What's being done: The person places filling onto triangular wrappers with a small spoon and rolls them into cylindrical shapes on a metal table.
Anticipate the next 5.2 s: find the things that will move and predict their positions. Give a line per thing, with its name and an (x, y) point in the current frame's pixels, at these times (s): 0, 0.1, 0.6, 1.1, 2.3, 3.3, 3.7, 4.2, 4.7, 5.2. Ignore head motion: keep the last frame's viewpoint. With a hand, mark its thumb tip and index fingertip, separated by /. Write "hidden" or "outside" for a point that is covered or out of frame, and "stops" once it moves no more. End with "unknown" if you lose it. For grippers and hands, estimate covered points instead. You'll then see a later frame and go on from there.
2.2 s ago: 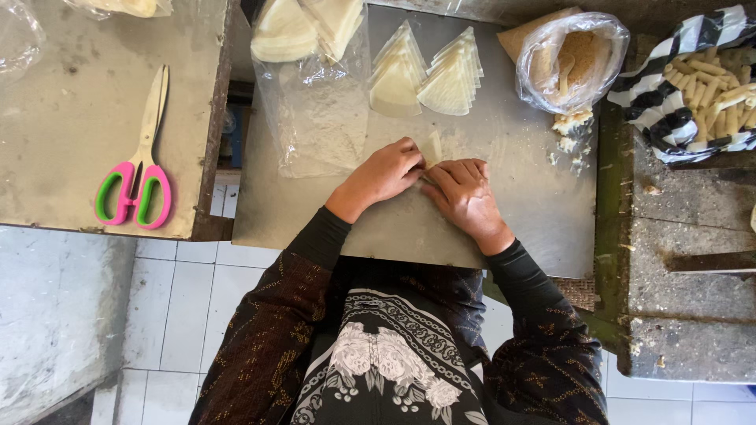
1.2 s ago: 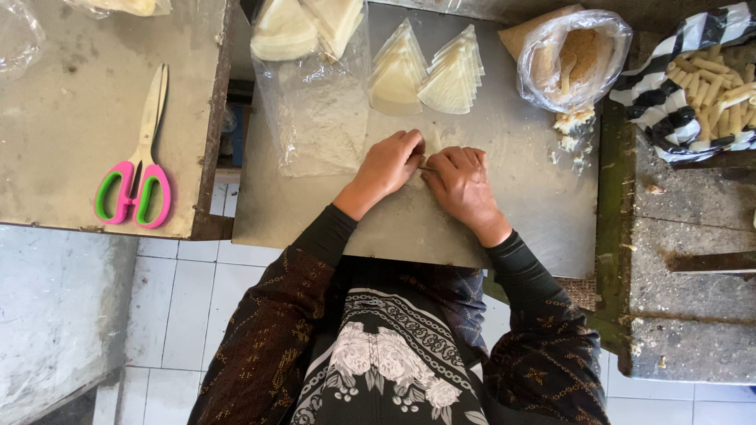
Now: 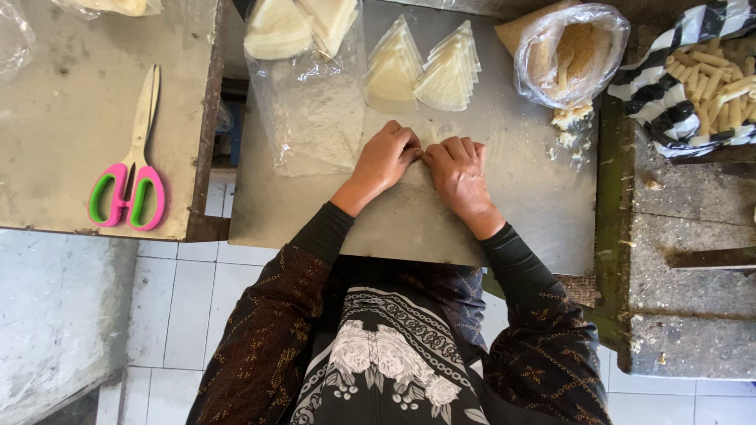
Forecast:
triangular pastry wrapper: (423, 155) (424, 154) (424, 151) (423, 146) (423, 138) hidden hidden hidden hidden hidden
triangular pastry wrapper: hidden hidden hidden hidden hidden hidden hidden (397, 77) (504, 90) (450, 146)
left hand: (419, 151)/(413, 146) (420, 155)/(412, 148) (420, 154)/(413, 145) (419, 148)/(412, 140) (369, 106)/(360, 89) (360, 96)/(359, 90) (369, 96)/(362, 95) (393, 93)/(382, 99) (418, 132)/(418, 134) (430, 157)/(425, 148)
right hand: (427, 158)/(429, 152) (430, 155)/(430, 150) (432, 153)/(428, 146) (430, 148)/(430, 141) (424, 150)/(428, 118) (706, 78)/(712, 65) (397, 130)/(399, 107) (400, 99)/(403, 96) (488, 112)/(489, 112) (436, 176)/(435, 168)

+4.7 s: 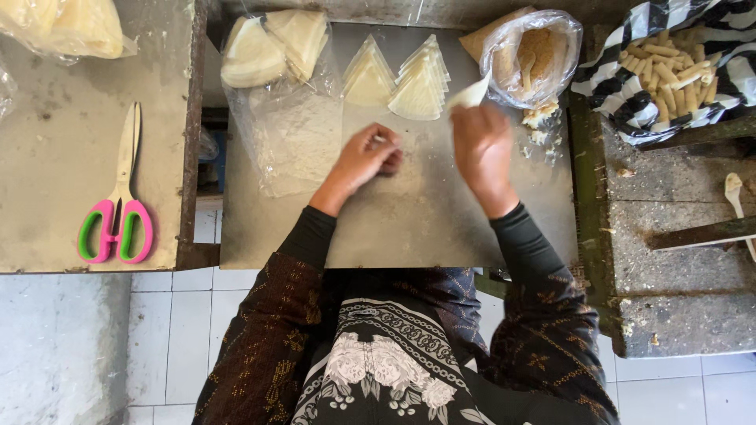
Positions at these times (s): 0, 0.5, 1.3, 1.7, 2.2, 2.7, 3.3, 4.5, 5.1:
small wooden spoon: (528, 68) (528, 68) (536, 51) (542, 53) (550, 56) (551, 61) (463, 146) (428, 166) (435, 152)
triangular pastry wrapper: (470, 94) (427, 152) (424, 160) (424, 159) (426, 160) (422, 161) stops
left hand: (396, 141)/(396, 143) (410, 164)/(404, 156) (401, 159)/(395, 153) (400, 158)/(395, 154) (401, 159)/(396, 156) (398, 161)/(394, 157) stops
right hand: (458, 116)/(459, 117) (416, 181)/(414, 173) (541, 70)/(551, 63) (556, 41)/(554, 42) (569, 62)/(567, 65) (578, 77)/(570, 71) (492, 158)/(484, 151) (457, 178)/(448, 169) (469, 163)/(458, 162)

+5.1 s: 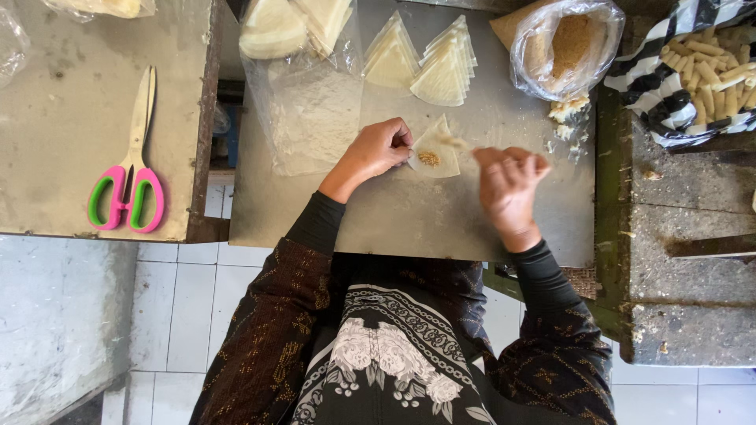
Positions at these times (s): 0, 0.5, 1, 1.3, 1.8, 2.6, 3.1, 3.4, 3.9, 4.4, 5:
small wooden spoon: (456, 143) (566, 51) stops
left hand: (410, 152)/(405, 146) (413, 141)/(407, 138) (414, 145)/(413, 140) (419, 154)/(415, 142) (421, 158)/(420, 144) (421, 164)/(423, 155) (422, 163)/(421, 153) (425, 169)/(422, 160) (425, 157)/(424, 146) (425, 163)/(420, 158) (423, 155)/(418, 151)
right hand: (488, 156)/(476, 155) (598, 67)/(613, 60) (456, 176)/(453, 167) (454, 169)/(453, 162) (442, 159)/(442, 151) (432, 180)/(435, 160) (435, 167)/(435, 157) (440, 168)/(439, 160) (439, 167)/(436, 158) (432, 167)/(437, 157) (432, 163)/(435, 158)

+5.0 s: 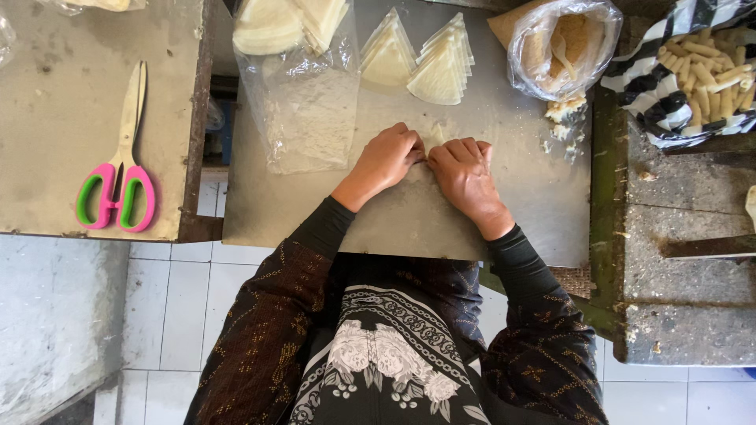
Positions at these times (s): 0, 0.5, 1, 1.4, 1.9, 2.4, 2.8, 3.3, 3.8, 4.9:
small wooden spoon: (561, 51) (561, 51) (561, 51) (561, 51) (561, 51) (561, 51) (561, 51) (561, 51) (575, 57) (578, 64)
triangular pastry wrapper: (429, 148) (430, 149) (431, 143) (428, 156) (428, 129) (432, 134) (715, 44) hidden hidden hidden
triangular pastry wrapper: hidden hidden hidden hidden hidden hidden hidden hidden (444, 81) (488, 123)
left hand: (421, 155)/(416, 150) (425, 150)/(419, 144) (426, 145)/(422, 139) (426, 157)/(417, 150) (403, 112)/(400, 106) (407, 110)/(401, 108) (430, 89)/(417, 80) (423, 82)/(415, 74) (423, 84)/(418, 78) (465, 110)/(459, 108)
right hand: (430, 162)/(434, 158) (435, 158)/(436, 153) (435, 151)/(436, 144) (433, 169)/(431, 157) (416, 141)/(436, 97) (442, 137)/(443, 129) (737, 63)/(721, 66) (533, 93)/(545, 79) (575, 87)/(592, 76) (598, 82)/(595, 77)

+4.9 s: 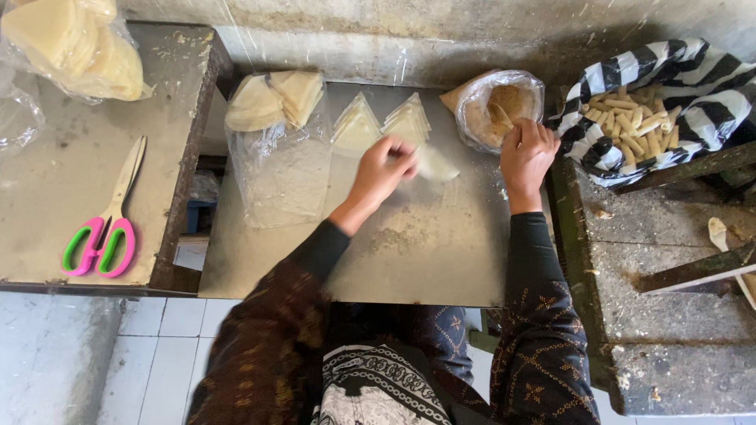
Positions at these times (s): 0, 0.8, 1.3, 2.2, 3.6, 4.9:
small wooden spoon: (506, 119) (493, 129) (406, 196) (397, 199) (493, 113) (493, 113)
triangular pastry wrapper: (435, 164) (383, 201) stops
left hand: (414, 155)/(409, 155) (365, 204)/(360, 200) (363, 204)/(357, 199) (363, 202)/(358, 199) (370, 198)/(366, 190) (374, 210)/(375, 205)
right hand: (519, 128)/(516, 124) (522, 148)/(515, 140) (437, 196)/(431, 194) (430, 197)/(427, 195) (408, 216)/(403, 209) (389, 222)/(385, 210)

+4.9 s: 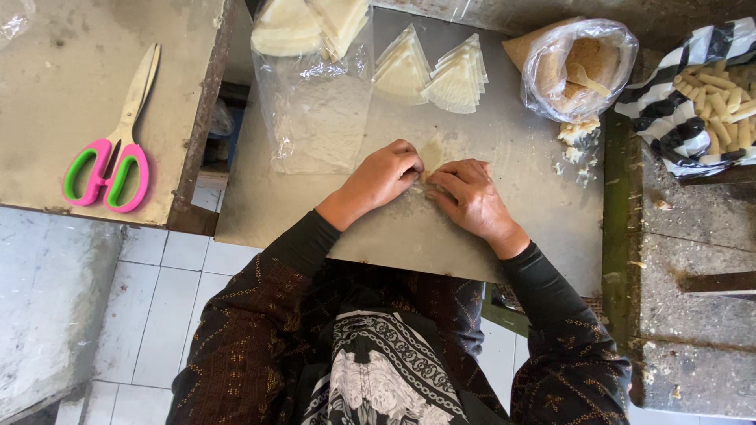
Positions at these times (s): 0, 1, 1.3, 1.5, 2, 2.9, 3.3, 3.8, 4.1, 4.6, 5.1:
triangular pastry wrapper: (429, 169) (427, 168) (427, 169) (426, 166) (431, 166) (430, 155) (428, 157) (427, 167) (424, 155) (430, 149) (525, 110)
left hand: (416, 176)/(418, 171) (422, 175)/(417, 169) (423, 166)/(419, 154) (423, 164)/(419, 152) (423, 171)/(418, 164) (425, 158)/(419, 152) (424, 160)/(418, 151) (420, 166)/(416, 161) (416, 140)/(414, 135) (409, 131)/(408, 126) (431, 100)/(423, 91)
right hand: (433, 194)/(432, 180) (436, 173)/(434, 167) (436, 170)/(436, 163) (431, 177)/(434, 170) (432, 177)/(438, 166) (434, 162)/(437, 154) (435, 159)/(437, 151) (438, 179)/(436, 169) (422, 176)/(437, 139) (438, 157)/(439, 135) (531, 122)/(540, 115)

